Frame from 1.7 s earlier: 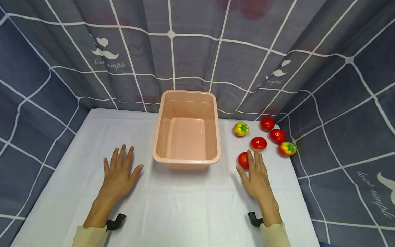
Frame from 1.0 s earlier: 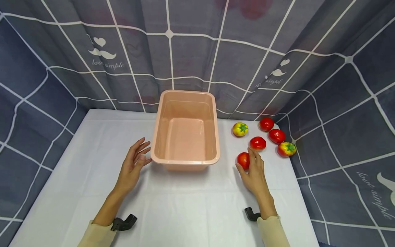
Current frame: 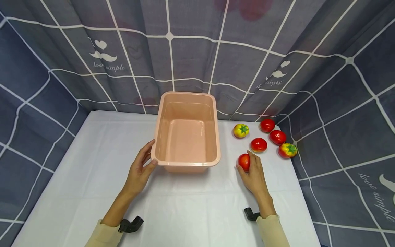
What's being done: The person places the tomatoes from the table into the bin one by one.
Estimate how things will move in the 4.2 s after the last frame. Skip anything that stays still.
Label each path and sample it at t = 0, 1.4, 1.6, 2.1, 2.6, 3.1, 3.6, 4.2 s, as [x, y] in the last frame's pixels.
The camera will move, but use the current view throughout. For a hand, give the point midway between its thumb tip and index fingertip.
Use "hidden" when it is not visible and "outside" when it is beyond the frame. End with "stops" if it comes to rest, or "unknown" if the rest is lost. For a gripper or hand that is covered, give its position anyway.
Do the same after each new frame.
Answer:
red tomato: [244, 162] [230, 143] [223, 141] [205, 145] [198, 126] stops
right hand: [242, 160] [226, 140] [218, 138] [200, 143] [201, 143] [216, 140] [241, 139] [261, 140]

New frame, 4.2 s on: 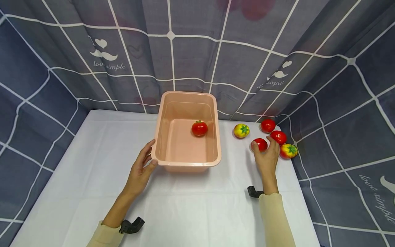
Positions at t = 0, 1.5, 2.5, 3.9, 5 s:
red and yellow tomato: [260, 145] [260, 145] [252, 140] [212, 141] [181, 158]
right hand: [261, 141] [261, 143] [253, 139] [209, 140] [215, 138]

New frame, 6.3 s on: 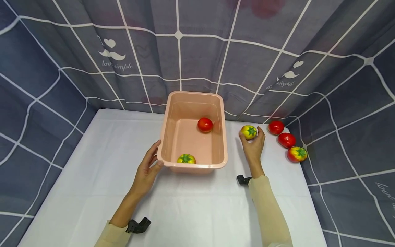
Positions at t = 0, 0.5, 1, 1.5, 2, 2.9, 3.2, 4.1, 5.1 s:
yellow tomato with green stem: [249, 132] [248, 132] [249, 131] [247, 131] [243, 132] [220, 145] [215, 147] [198, 156] [198, 156]
right hand: [249, 130] [249, 131] [249, 131] [247, 130] [245, 132] [220, 146] [218, 148] [226, 146] [278, 146]

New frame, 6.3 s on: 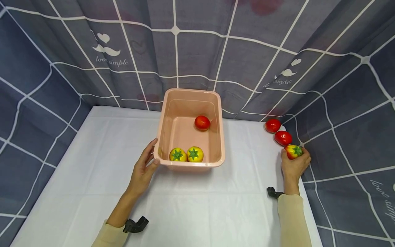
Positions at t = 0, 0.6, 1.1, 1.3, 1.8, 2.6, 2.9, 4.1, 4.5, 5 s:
red and yellow tomato: [294, 152] [294, 152] [289, 145] [284, 142] [261, 139] [224, 139] [214, 139] [206, 153] stops
right hand: [295, 150] [296, 150] [290, 143] [285, 141] [263, 136] [222, 139] [213, 140] [244, 136] [269, 133] [282, 134]

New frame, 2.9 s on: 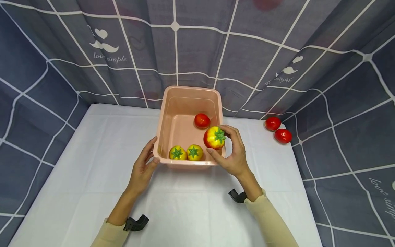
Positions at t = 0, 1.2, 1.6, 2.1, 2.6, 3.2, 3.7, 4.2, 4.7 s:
red and yellow tomato: [215, 138] [206, 152] stops
right hand: [213, 138] [244, 135] [269, 132] [282, 132] [287, 131] [286, 135] [287, 135] [286, 133] [280, 131]

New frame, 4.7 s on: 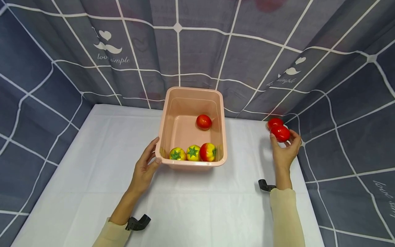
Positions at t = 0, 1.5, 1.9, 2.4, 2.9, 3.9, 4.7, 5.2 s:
red tomato: [280, 133] [241, 130] [228, 131] [188, 118] stops
right hand: [282, 132] [242, 131] [228, 132] [229, 133] [238, 133] [264, 131] [278, 126] [278, 123]

